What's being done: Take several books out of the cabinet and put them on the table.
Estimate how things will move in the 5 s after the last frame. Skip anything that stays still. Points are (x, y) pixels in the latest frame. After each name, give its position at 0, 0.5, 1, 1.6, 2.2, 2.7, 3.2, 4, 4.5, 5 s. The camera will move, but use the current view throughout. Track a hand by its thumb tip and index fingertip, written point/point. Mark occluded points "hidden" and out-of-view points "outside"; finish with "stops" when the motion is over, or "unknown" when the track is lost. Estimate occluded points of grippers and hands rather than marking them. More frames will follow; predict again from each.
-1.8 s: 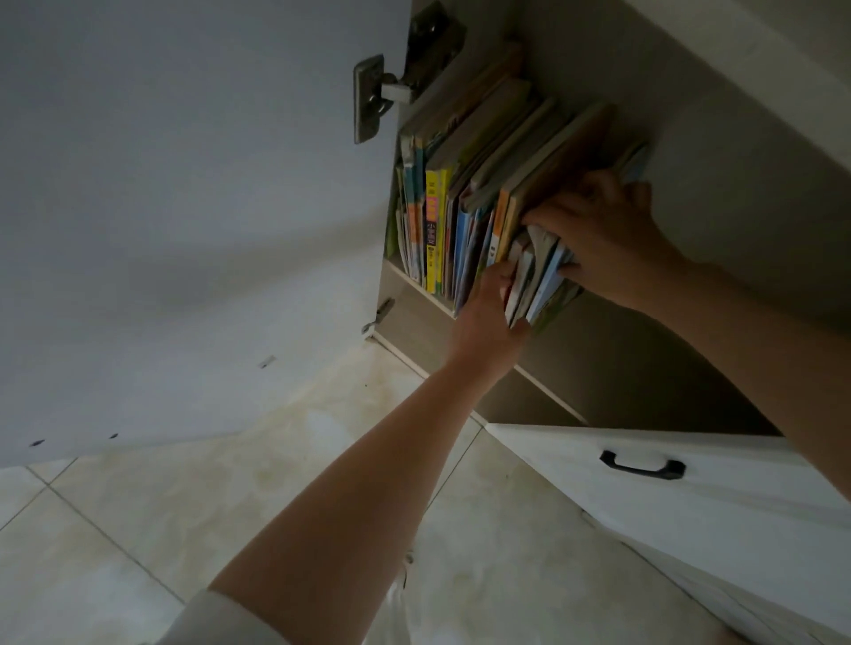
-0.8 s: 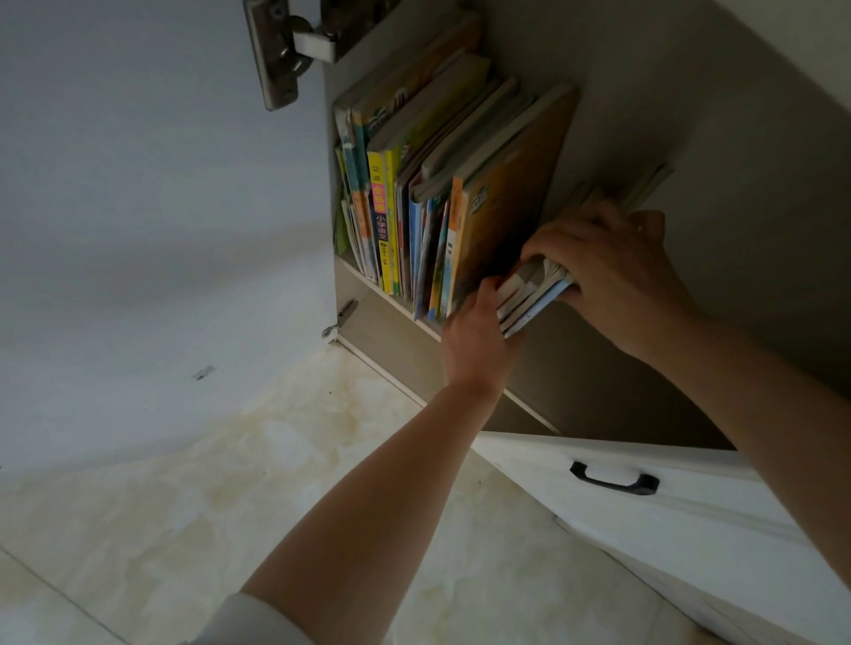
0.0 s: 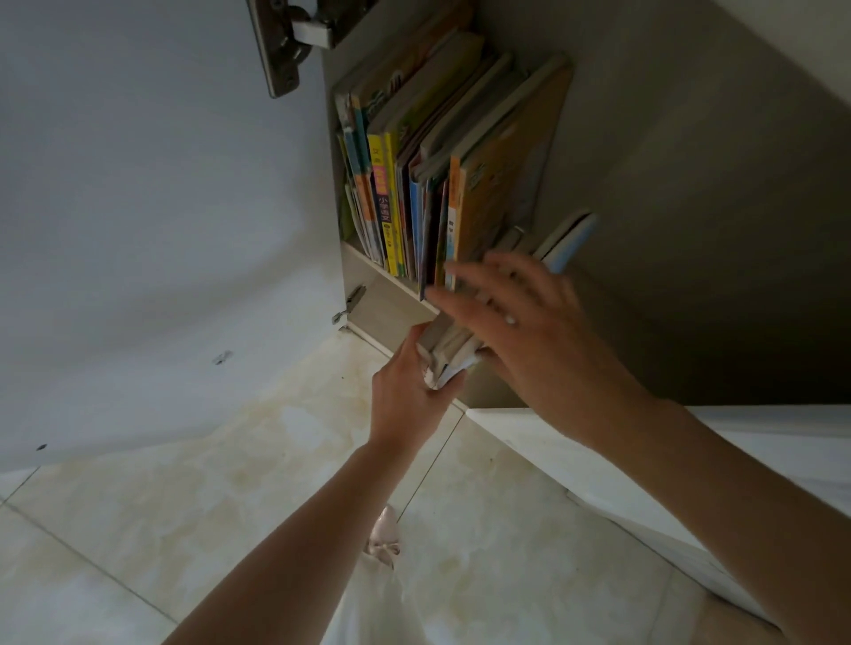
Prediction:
bunch of books with blue math textbook in front: (499, 306) (483, 346) (467, 355) outside hidden hidden hidden hidden hidden hidden
left hand: (468, 372)/(443, 328) (434, 382)/(424, 341) (427, 410)/(406, 369) outside unknown
right hand: (481, 362)/(435, 290) (524, 348)/(505, 283) (517, 346)/(522, 290) outside unknown

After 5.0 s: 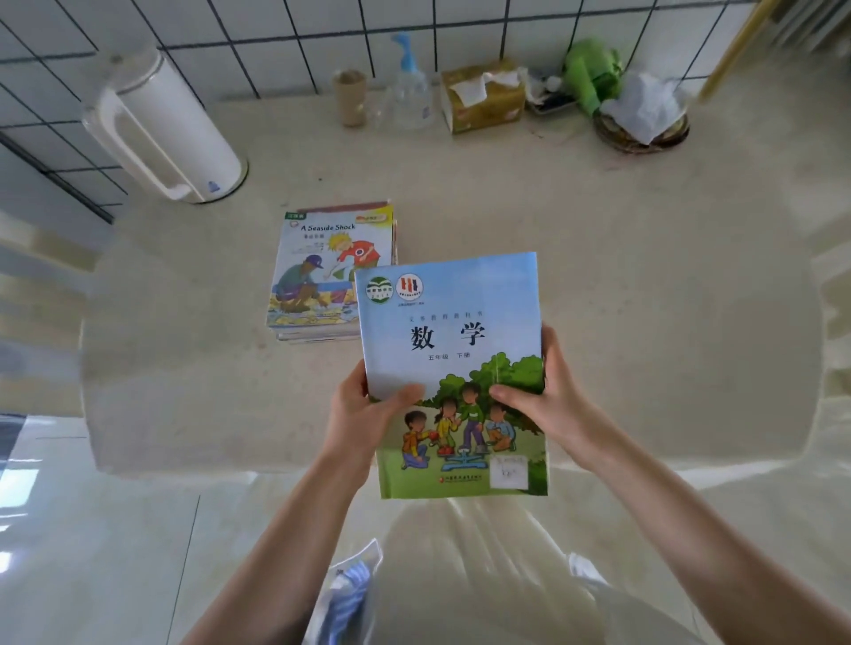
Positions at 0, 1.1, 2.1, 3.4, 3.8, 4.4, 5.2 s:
bunch of books with blue math textbook in front: (455, 376) (441, 341) (355, 254) (316, 233) (311, 229) (307, 237) hidden
left hand: (422, 393)/(403, 365) (412, 381)/(389, 332) (323, 292)/(298, 264) (293, 249)/(284, 245) (285, 264)/(266, 240) (405, 304)/(418, 286) outside
right hand: (490, 389)/(517, 325) (483, 374)/(484, 314) (404, 268)/(409, 234) (349, 247)/(372, 232) (365, 244)/(378, 216) (455, 346)/(465, 329) outside

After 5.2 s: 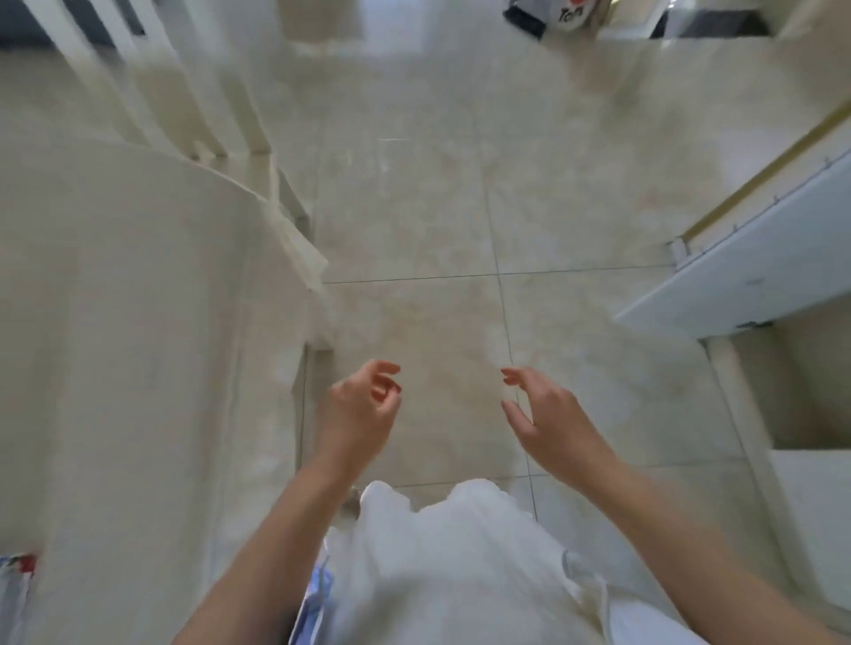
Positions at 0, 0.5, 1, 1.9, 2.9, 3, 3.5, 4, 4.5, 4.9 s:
left hand: (393, 391)/(400, 374) (716, 396)/(750, 386) outside outside outside outside outside outside outside outside
right hand: (505, 400)/(502, 371) outside outside outside outside outside outside outside outside outside

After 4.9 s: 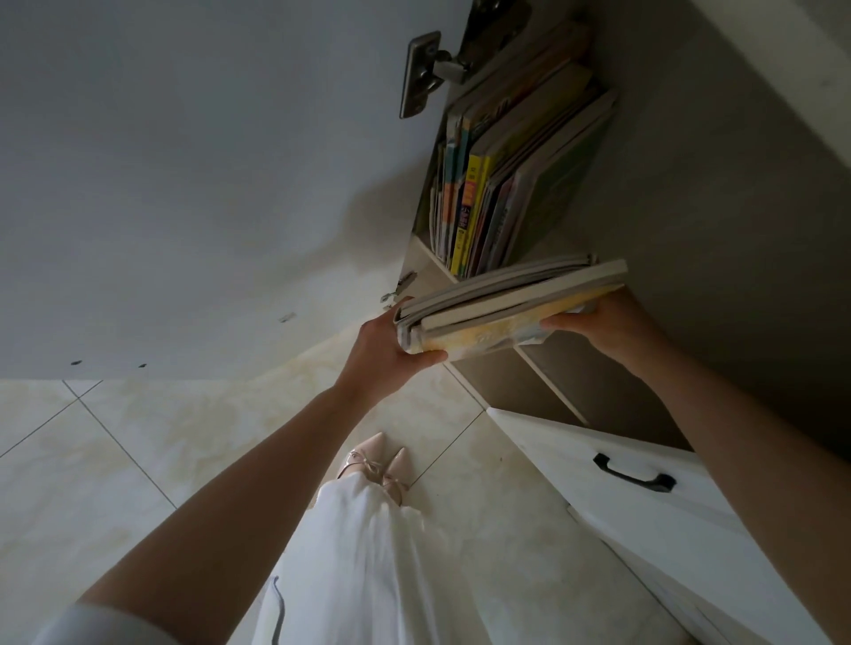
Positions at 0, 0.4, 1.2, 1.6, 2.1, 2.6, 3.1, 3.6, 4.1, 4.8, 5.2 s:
bunch of books with orange English textbook in front: (508, 313) (496, 387) hidden hidden hidden hidden hidden hidden hidden hidden hidden
left hand: (443, 356)/(431, 306) (411, 419)/(403, 361) unknown
right hand: (543, 323)/(555, 270) (547, 390)/(567, 337) outside unknown

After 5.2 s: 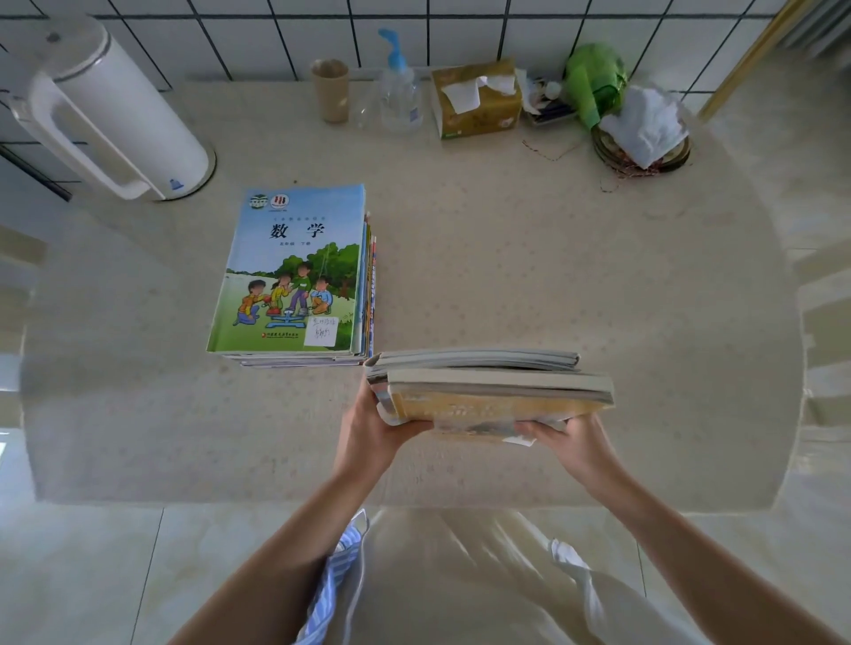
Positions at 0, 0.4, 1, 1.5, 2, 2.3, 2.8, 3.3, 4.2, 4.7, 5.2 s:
bunch of books with orange English textbook in front: (485, 392) (494, 340) (460, 290) (453, 291) (453, 291) (455, 285) (447, 290) (447, 290) hidden hidden hidden
left hand: (436, 424)/(401, 370) (454, 352)/(407, 315) (418, 281)/(389, 269) (408, 297)/(386, 275) (418, 307)/(396, 282) (430, 308)/(412, 277) (456, 360)/(472, 343) (527, 578)/(551, 585) outside outside unknown
right hand: (515, 430)/(519, 417) (533, 354)/(540, 336) (491, 281)/(497, 290) (484, 291)/(491, 282) (504, 302)/(510, 289) (515, 320)/(520, 300) (552, 453)/(566, 431) outside outside unknown

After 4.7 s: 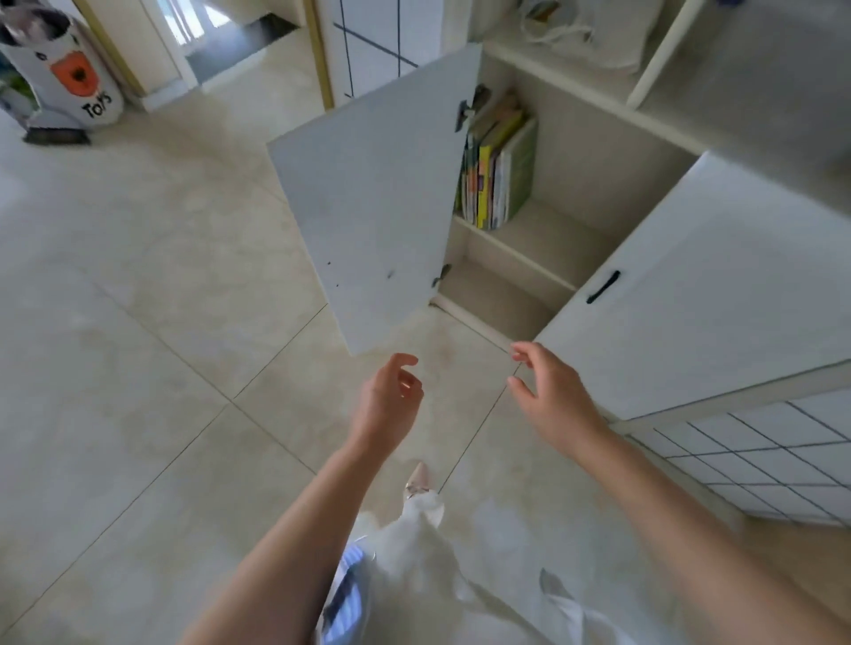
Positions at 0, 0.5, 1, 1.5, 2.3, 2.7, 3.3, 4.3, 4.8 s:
bunch of books with green book in front: (511, 173) (511, 173) (511, 173) (508, 174) (515, 177) (517, 197) (517, 204) (501, 223) (455, 278)
left hand: (411, 385)/(417, 363) (486, 241)/(494, 230) (493, 217)/(491, 205) (494, 183)/(476, 166) (512, 197)/(492, 181) (507, 208)/(490, 200) (507, 210)/(488, 200) (497, 223)/(475, 210) (459, 286)/(424, 275)
right hand: (511, 376)/(512, 348) (548, 227)/(542, 205) (522, 172)/(513, 148) (518, 160)/(500, 142) (521, 159)/(506, 141) (524, 185)/(510, 169) (541, 201)/(551, 150) (524, 210)/(518, 182) (487, 239)/(466, 209)

